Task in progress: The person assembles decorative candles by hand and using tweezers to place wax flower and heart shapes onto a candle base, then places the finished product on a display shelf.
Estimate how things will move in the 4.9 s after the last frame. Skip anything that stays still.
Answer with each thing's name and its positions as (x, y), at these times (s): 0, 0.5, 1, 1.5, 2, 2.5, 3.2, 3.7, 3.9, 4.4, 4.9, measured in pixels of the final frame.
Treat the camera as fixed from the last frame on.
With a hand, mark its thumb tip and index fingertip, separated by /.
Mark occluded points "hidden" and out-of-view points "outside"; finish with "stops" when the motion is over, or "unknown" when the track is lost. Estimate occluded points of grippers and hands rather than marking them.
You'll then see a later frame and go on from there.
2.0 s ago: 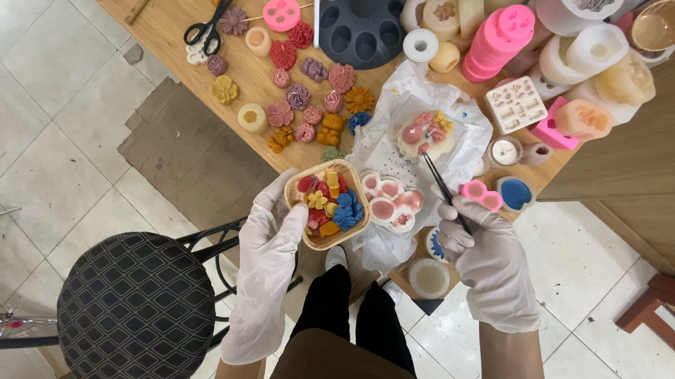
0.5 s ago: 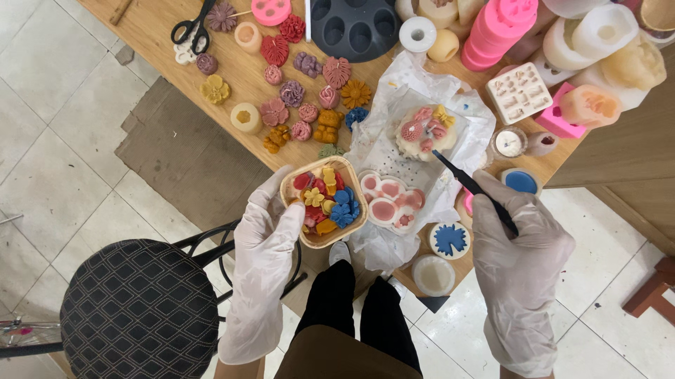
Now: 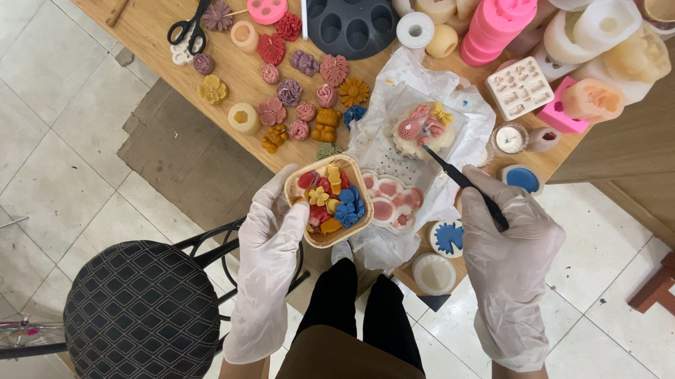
small tan tray of wax shapes: (328, 200) (333, 197) (338, 202) (337, 201) (339, 199) (337, 202) (377, 205) (378, 198) stops
black tweezers: (465, 184) (467, 177) (456, 161) (458, 164) (456, 169) (449, 175) (433, 225) (394, 239) (394, 234) (387, 232) (428, 224)
left hand: (302, 205)/(293, 172) (307, 205)/(297, 172) (313, 206)/(303, 174) (313, 206)/(302, 172) (313, 204)/(303, 172) (312, 205)/(301, 171) (351, 212)/(342, 169) (351, 206)/(342, 165) (351, 206)/(341, 163) (346, 204)/(339, 165) (341, 199)/(341, 164)
right hand: (469, 194)/(473, 171) (482, 199)/(482, 180) (480, 194)/(471, 162) (481, 194)/(474, 165) (469, 190)/(469, 166) (464, 195)/(461, 173) (444, 239)/(448, 214) (416, 266)/(412, 234) (413, 263)/(411, 230) (411, 255)/(405, 226) (453, 240)/(449, 215)

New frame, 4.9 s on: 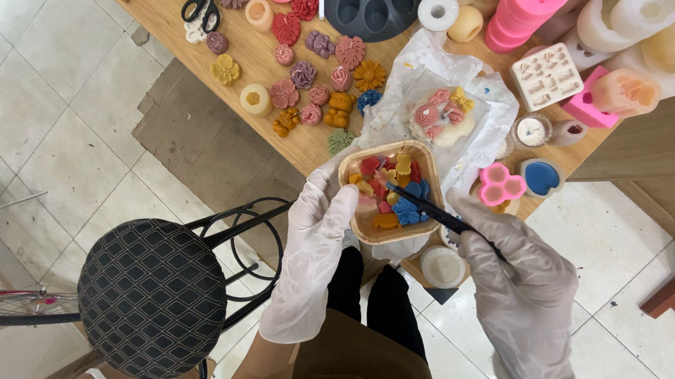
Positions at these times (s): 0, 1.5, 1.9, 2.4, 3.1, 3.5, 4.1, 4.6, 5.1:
black tweezers: (445, 219) (417, 226) (406, 224) (404, 223) (407, 224) (399, 221) (395, 212) (399, 209) (413, 217)
left hand: (352, 189)/(354, 153) (370, 192)/(359, 145) (376, 199)/(360, 150) (373, 199)/(359, 152) (371, 202)/(359, 153) (373, 205)/(358, 156) (368, 200)/(359, 154) (360, 194)/(356, 151) (360, 194)/(354, 152)
right hand: (471, 236)/(468, 210) (416, 234)/(440, 228) (412, 226)/(437, 230) (413, 225)/(433, 227) (415, 229)/(435, 231) (407, 226)/(428, 234) (409, 222)/(423, 224) (418, 226)/(433, 225) (421, 230)/(427, 212)

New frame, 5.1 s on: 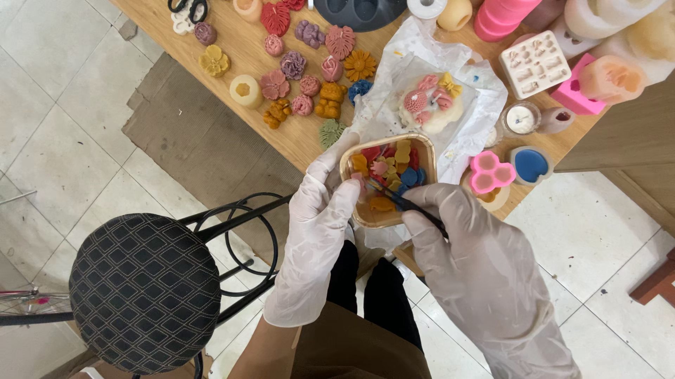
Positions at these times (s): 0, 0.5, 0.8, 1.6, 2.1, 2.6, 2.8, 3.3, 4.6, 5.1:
small tan tray of wax shapes: (387, 179) (389, 179) (391, 181) (398, 188) (389, 185) (370, 168) (368, 163) (249, 113) (296, 136) (296, 136)
black tweezers: (407, 205) (404, 208) (404, 210) (389, 207) (440, 220) (480, 164) (473, 159) (490, 156) (446, 183) (501, 181)
small pink wax decoration: hidden hidden hidden hidden (394, 187) (460, 118) (453, 115) (472, 103) (423, 147) (438, 161)
left hand: (354, 184)/(348, 142) (355, 184)/(351, 144) (360, 184)/(358, 147) (368, 190)/(365, 148) (357, 184)/(357, 150) (336, 167)/(337, 138) (334, 160)/(334, 133) (228, 121)/(230, 121) (433, 161)/(432, 127) (426, 176)/(435, 148)
right hand: (415, 218)/(421, 200) (411, 222)/(414, 203) (407, 220)/(414, 205) (405, 227)/(409, 212) (431, 238)/(431, 209) (488, 153)/(473, 152) (481, 149)/(457, 151) (502, 141)/(473, 143) (446, 199)/(445, 177) (472, 189)/(478, 165)

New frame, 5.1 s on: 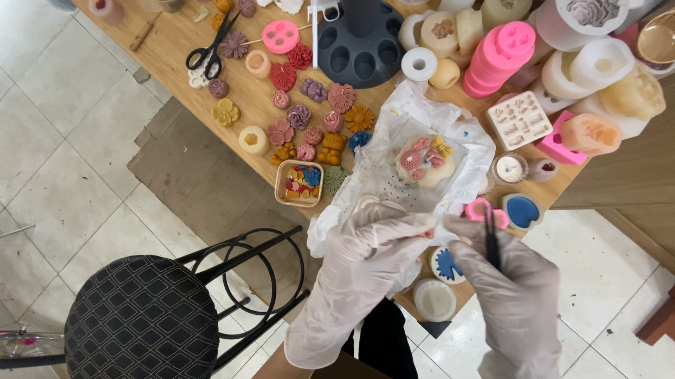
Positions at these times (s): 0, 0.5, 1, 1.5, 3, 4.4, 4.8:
black tweezers: (491, 242) (497, 198) (477, 181) (487, 217) (240, 230) (262, 113) (262, 113)
white candle with pink and yellow decorations: (425, 161) (425, 161) (425, 161) (425, 161) (425, 161) (425, 161) (419, 181)
small pink wax decoration: (427, 233) (449, 195) (434, 182) (432, 181) hidden hidden hidden
left hand: (418, 242)/(425, 219) (406, 230)/(397, 198) (382, 219)/(380, 197) (366, 218)/(370, 205) (234, 213)/(242, 202) (328, 169)/(329, 145) (320, 196)/(322, 177)
right hand: (464, 248)/(470, 225) (461, 207)/(457, 200) (448, 188)/(452, 183) (467, 197)/(475, 186) (451, 329)/(465, 264) (423, 223)/(472, 180) (401, 206)/(436, 158)

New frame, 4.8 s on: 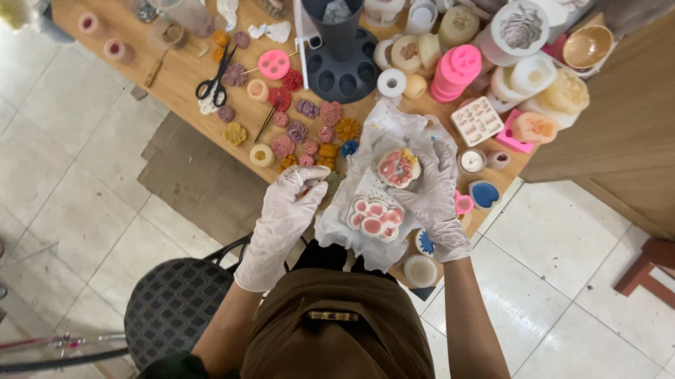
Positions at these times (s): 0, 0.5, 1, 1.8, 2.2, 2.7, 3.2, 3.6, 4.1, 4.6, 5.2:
white candle with pink and yellow decorations: (399, 167) (399, 158) (397, 158) (398, 158) (424, 150) (488, 150) (532, 169) (507, 197) (351, 79) (346, 39) (349, 44)
left hand: (324, 186)/(324, 172) (325, 196)/(325, 182) (325, 193)/(325, 178) (345, 190)/(348, 176) (368, 180)/(375, 170) (403, 147)/(441, 149) (417, 152)/(468, 158) (412, 164)/(453, 170) (265, 114)/(329, 87) (211, 78)/(319, 29) (230, 84)/(323, 40)
right hand: (387, 188)/(411, 147) (389, 184)/(404, 142) (394, 184)/(412, 137) (388, 182)/(413, 142) (411, 176)/(430, 137) (472, 190)/(484, 132) (573, 178)/(550, 131) (558, 158)/(458, 117) (343, 151)/(391, 34) (304, 100)/(414, 35) (295, 119)/(411, 58)

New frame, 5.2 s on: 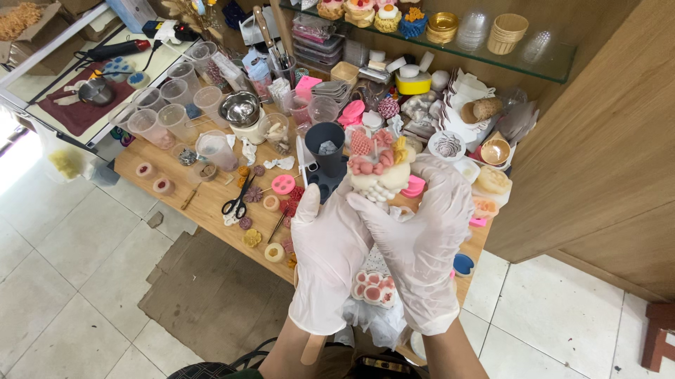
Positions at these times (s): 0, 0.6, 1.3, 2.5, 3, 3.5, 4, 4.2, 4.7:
white candle with pink and yellow decorations: (379, 165) (372, 185) (373, 189) (369, 199) (354, 197) (353, 197) (361, 197) (367, 192) (375, 192)
left hand: (311, 188)/(357, 165) (314, 188)/(360, 178) (316, 192)/(355, 183) (318, 197)/(348, 190) (313, 199)/(329, 199) (312, 202)/(335, 189) (312, 204)/(349, 190) (315, 203)/(351, 190) (323, 204)/(354, 195)
right hand: (352, 201)/(408, 169) (375, 237)/(434, 158) (442, 244)/(434, 158) (463, 255)/(467, 154) (410, 253)/(454, 163) (406, 265)/(447, 174) (404, 260)/(453, 171) (438, 242)/(490, 175) (529, 234)/(465, 189)

